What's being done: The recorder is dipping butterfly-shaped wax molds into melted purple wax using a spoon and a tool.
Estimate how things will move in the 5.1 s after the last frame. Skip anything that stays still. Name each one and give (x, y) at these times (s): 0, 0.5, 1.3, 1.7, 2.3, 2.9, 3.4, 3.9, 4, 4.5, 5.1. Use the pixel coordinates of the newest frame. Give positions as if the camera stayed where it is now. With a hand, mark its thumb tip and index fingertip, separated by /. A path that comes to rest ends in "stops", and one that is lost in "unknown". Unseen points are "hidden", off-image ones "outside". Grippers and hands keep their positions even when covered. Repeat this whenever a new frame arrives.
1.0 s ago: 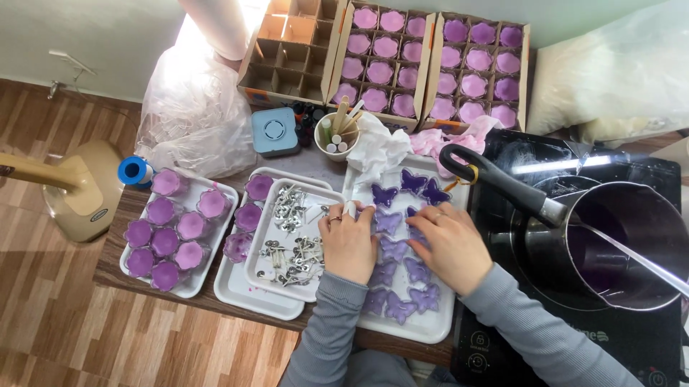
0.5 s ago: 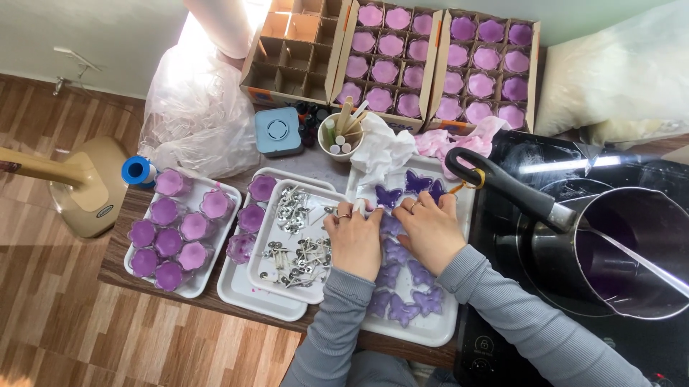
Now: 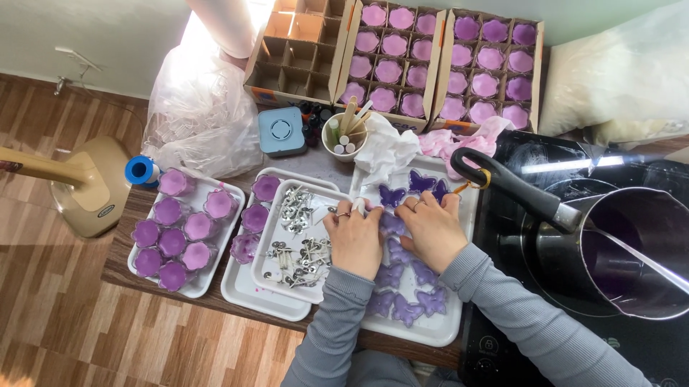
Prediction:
light purple butterfly-shaped wax mold: hidden (408, 237) (554, 312) (583, 313) (570, 289) (567, 288) (571, 289) (573, 289) (578, 290) (583, 288) (631, 279)
long-handled metal spoon: (637, 256) (637, 256) (637, 256) (627, 262) (607, 262) (605, 283) (620, 246) (642, 251) (624, 249) (598, 265) (674, 259)
left hand: (374, 229)/(378, 209) (399, 256)/(395, 214) (536, 330)/(544, 279) (567, 331)/(568, 279) (561, 310)/(554, 259) (558, 310)/(551, 259) (562, 310)/(557, 260) (564, 310)/(558, 261) (567, 311)/(561, 263) (573, 312)/(566, 259) (625, 303)/(614, 248)
right hand: (403, 243)/(401, 215) (419, 257)/(415, 223) (565, 344)/(587, 303) outside outside outside outside outside outside outside outside

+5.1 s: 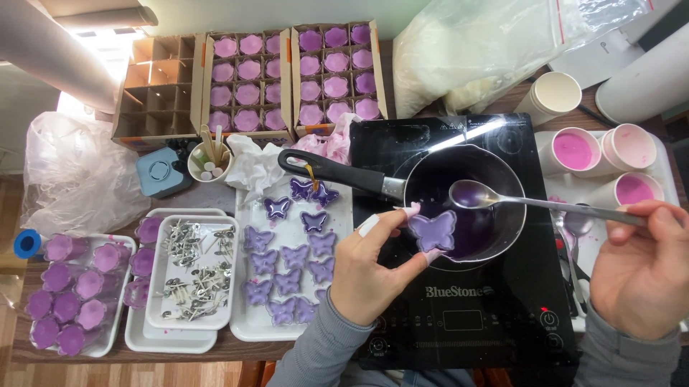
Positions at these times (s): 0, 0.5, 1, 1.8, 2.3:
light purple butterfly-shaped wax mold: (433, 231) (436, 229) (430, 232) (417, 231) (405, 221)
long-handled metal spoon: (549, 204) (545, 219) (542, 234) (504, 202) (478, 219)
left hand: (434, 254)/(414, 207) (441, 249)/(422, 202) (428, 250)/(413, 205) (420, 254)/(400, 209) (407, 243)/(385, 201)

